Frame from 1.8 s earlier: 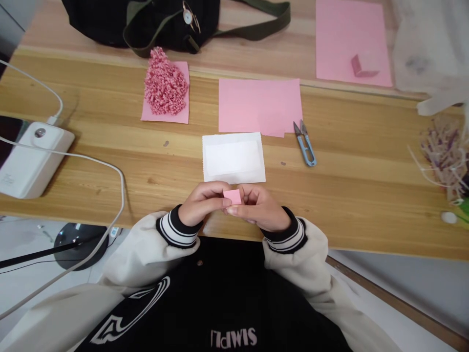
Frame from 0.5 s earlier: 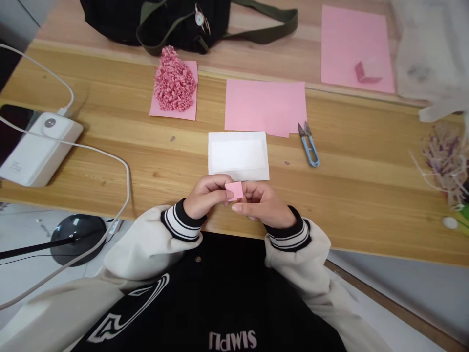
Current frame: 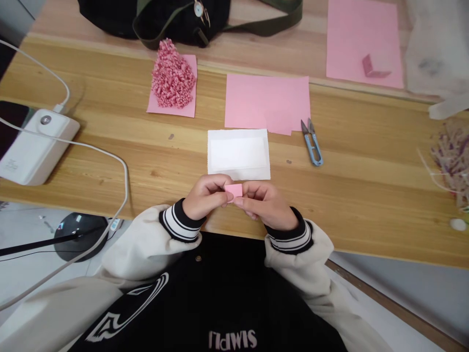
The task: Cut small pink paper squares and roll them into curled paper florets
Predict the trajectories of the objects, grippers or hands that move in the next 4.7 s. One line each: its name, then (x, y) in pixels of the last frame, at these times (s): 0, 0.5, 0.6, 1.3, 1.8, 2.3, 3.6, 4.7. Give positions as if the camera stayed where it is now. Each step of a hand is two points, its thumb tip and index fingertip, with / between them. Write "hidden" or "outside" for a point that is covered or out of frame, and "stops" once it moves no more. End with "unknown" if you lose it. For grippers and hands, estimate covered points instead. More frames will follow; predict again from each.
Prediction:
right hand: (233, 200)/(231, 201) (234, 198)/(228, 202) (234, 198)/(228, 202) (234, 198)/(227, 203) (233, 199)/(227, 205) (234, 200)/(227, 205) (237, 195)/(232, 199) (240, 192)/(234, 194)

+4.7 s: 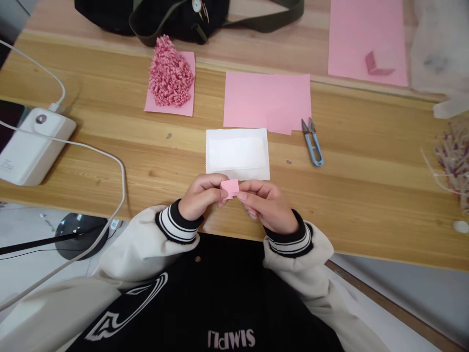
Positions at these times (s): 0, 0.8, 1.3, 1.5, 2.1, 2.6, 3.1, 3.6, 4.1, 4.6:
small pink paper square: (230, 188) (230, 188) (230, 189) (231, 189) (230, 189) (230, 190) (229, 189) (231, 190) (243, 185) (260, 149)
left hand: (230, 194)/(227, 201) (229, 193)/(225, 201) (229, 195)/(226, 201) (229, 195)/(227, 201) (228, 195)/(226, 202) (227, 196)/(226, 201) (227, 195)/(226, 201) (227, 195)/(222, 202) (242, 195)/(237, 204) (256, 136)/(247, 151)
right hand: (237, 194)/(232, 196) (242, 192)/(237, 195) (239, 195)/(234, 197) (237, 196)/(234, 198) (237, 195)/(235, 199) (237, 195)/(235, 199) (242, 190)/(236, 197) (237, 197)/(234, 200) (248, 190)/(244, 196) (263, 150)/(262, 157)

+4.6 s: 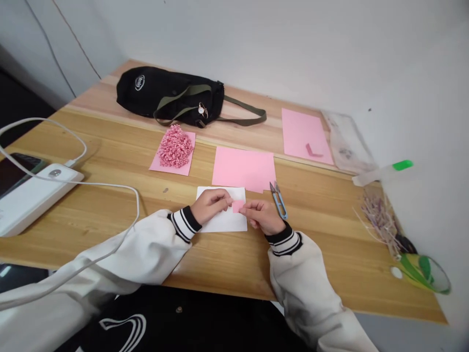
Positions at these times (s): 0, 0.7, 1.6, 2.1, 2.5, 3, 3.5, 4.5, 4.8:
left hand: (235, 199)/(229, 207) (236, 215)/(224, 218) (232, 214)/(227, 223) stops
right hand: (240, 207)/(241, 211) (237, 211)/(239, 214) (235, 216)/(236, 215) stops

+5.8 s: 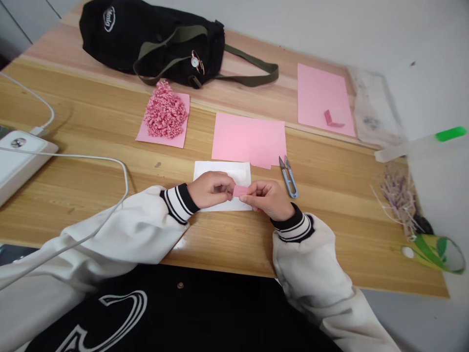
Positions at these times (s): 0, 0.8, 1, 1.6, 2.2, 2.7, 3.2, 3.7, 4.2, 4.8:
right hand: (239, 199)/(247, 200) (238, 203)/(247, 203) (237, 205)/(247, 204) (237, 205)/(242, 202) (238, 200)/(242, 199) (239, 202)/(243, 201) (237, 207)/(244, 204) (239, 214)/(242, 203) (241, 203)/(242, 200) (240, 201)/(243, 199)

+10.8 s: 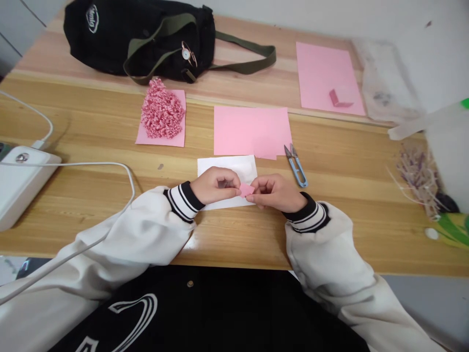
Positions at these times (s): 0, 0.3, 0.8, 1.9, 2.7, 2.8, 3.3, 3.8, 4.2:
small pink paper square: (247, 190) (247, 190) (247, 191) (250, 190) (236, 195) (234, 196) (232, 202) stops
left hand: (242, 192)/(236, 194) (242, 192)/(236, 194) (242, 192)/(236, 194) (241, 187)/(235, 202) (232, 197)/(225, 208) (234, 197)/(225, 209) (235, 201)/(225, 212) (231, 199)/(223, 211) (231, 201)/(221, 213)
right hand: (245, 200)/(255, 199) (246, 200)/(256, 200) (246, 201)/(253, 199) (251, 200)/(253, 199) (233, 204)/(238, 206) (232, 204)/(238, 206) (231, 211)/(232, 211) (232, 213)/(233, 213) (233, 211)/(234, 215)

